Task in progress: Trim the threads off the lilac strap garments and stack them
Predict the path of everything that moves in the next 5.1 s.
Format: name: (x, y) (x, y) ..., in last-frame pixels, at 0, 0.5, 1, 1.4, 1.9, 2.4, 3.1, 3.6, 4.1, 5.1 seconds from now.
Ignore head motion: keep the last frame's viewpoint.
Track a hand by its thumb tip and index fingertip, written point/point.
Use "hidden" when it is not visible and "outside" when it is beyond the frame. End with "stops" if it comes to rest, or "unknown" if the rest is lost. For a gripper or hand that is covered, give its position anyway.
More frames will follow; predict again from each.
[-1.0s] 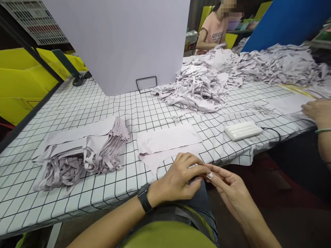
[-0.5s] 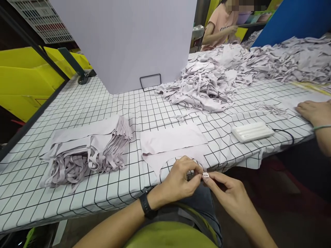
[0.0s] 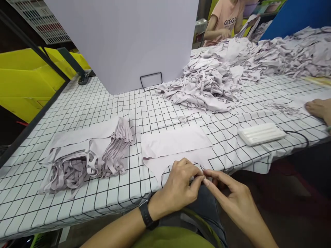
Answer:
lilac strap garment: (176, 148) (175, 140) (174, 140) (174, 140) (174, 141) (174, 141) (179, 145) (176, 148) (171, 153) (170, 149)
orange-handled thread snips: hidden (208, 171) (198, 156) (200, 155) (202, 154) (200, 154) (182, 185) (169, 208) (173, 207) (182, 206)
left hand: (202, 175)/(205, 181) (187, 153)/(190, 152) (191, 147)/(192, 150) (193, 146)/(193, 151) (193, 145)/(193, 151) (194, 145)/(192, 153) (176, 153)/(181, 149) (167, 169)/(168, 161) (164, 175)/(172, 168) (174, 186)/(177, 184)
right hand: (205, 179)/(201, 177) (202, 158)/(203, 164) (193, 145)/(196, 152) (196, 143)/(200, 150) (196, 143)/(201, 149) (195, 143)/(199, 149) (200, 188)/(201, 188) (169, 214)/(173, 225) unknown

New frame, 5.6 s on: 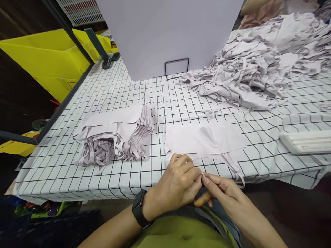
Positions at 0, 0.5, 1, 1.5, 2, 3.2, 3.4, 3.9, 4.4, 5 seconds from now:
orange-handled thread snips: (203, 198) (204, 184) (204, 172) (198, 158) (199, 160) (200, 158) (200, 159) (199, 159) (199, 161) hidden
left hand: (201, 177)/(200, 181) (195, 178)/(193, 183) (188, 154)/(190, 154) (190, 148)/(192, 153) (190, 149)/(190, 155) (190, 151)/(190, 156) (190, 151)/(190, 157) (189, 151)/(190, 156) (190, 151)/(189, 157) (169, 136)/(174, 130)
right hand: (199, 176)/(188, 183) (201, 181)/(197, 185) (202, 156)/(202, 165) (194, 144)/(196, 154) (192, 145)/(197, 155) (193, 144)/(198, 154) (192, 144)/(199, 156) (193, 146)/(198, 155) (191, 146)/(198, 158) (227, 125)/(231, 129)

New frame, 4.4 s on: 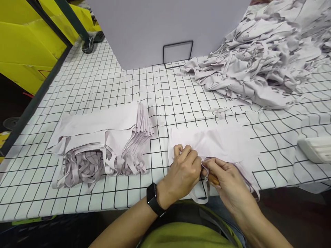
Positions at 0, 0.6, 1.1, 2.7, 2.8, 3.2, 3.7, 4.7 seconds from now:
lilac strap garment: (212, 151) (212, 153) (218, 152) hidden hidden (88, 139) (87, 133) (87, 133)
left hand: (198, 162)/(196, 168) (173, 144)/(178, 137) (172, 132)/(173, 129) unknown
right hand: (201, 159)/(209, 173) (240, 129)/(243, 132) (255, 127)/(249, 126) (94, 180)/(124, 157) (93, 155)/(119, 140) (121, 103)/(131, 108) (193, 85)/(194, 85) unknown

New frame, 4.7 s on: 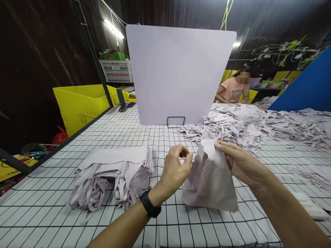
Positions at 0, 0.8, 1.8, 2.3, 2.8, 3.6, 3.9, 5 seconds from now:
lilac strap garment: (212, 178) (188, 176) (214, 189) hidden outside (186, 193) (186, 196) (189, 199)
left hand: (196, 153)/(193, 160) (204, 161)/(190, 151) (155, 128)/(160, 121) (165, 152)/(175, 149) (158, 224)/(164, 220) (237, 231)/(236, 215) (237, 235)/(235, 213) (234, 227)/(236, 210)
right hand: (212, 144)/(213, 148) (205, 151)/(187, 146) (278, 198)/(286, 188) unknown

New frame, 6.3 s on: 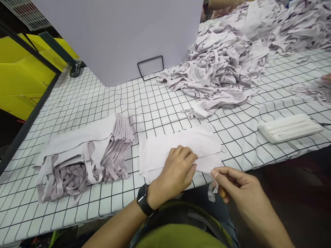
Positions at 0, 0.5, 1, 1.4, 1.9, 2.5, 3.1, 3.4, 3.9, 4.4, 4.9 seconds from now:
lilac strap garment: (180, 149) (181, 147) (179, 147) (180, 146) (183, 150) (181, 158) (178, 168) (175, 175) (178, 166) (178, 158) (180, 155)
orange-handled thread snips: (223, 196) (210, 175) (208, 167) (211, 168) hidden hidden hidden (202, 236) (197, 240) (191, 218) (187, 201)
left hand: (197, 164)/(198, 165) (196, 154)/(196, 159) (199, 153)/(197, 160) (198, 155)/(196, 162) (187, 163)/(192, 158) (167, 186)/(165, 177) (164, 190)/(166, 182) (179, 243)/(197, 243) (181, 226)/(190, 223) (175, 199)/(179, 216) (165, 170)/(168, 166)
right hand: (208, 171)/(208, 177) (203, 156)/(205, 166) (201, 149)/(205, 158) (198, 151)/(207, 163) (213, 192)/(215, 197) (171, 222)/(176, 228) outside/(210, 247) (194, 219)/(186, 197) (190, 223)/(181, 204) (176, 203)/(175, 197) (174, 179)/(180, 188)

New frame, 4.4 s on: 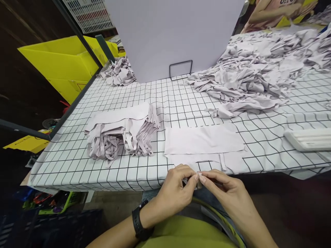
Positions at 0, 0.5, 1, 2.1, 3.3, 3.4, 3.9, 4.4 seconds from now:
lilac strap garment: (204, 143) (203, 143) (201, 140) (199, 140) (205, 144) (210, 145) (220, 75) (94, 144)
orange-handled thread snips: (213, 191) (209, 179) (201, 161) (200, 159) hidden hidden hidden hidden
left hand: (198, 175)/(200, 189) (186, 155)/(189, 153) (189, 147)/(191, 152) (189, 150)/(187, 157) (166, 131)/(170, 133) (168, 130)/(169, 133) (135, 52)/(144, 56) outside
right hand: (199, 178)/(196, 177) (199, 160)/(201, 171) (192, 143)/(196, 155) (188, 144)/(196, 156) (234, 121)/(238, 125) (242, 122)/(245, 123) outside/(324, 32) (133, 101)/(146, 95)

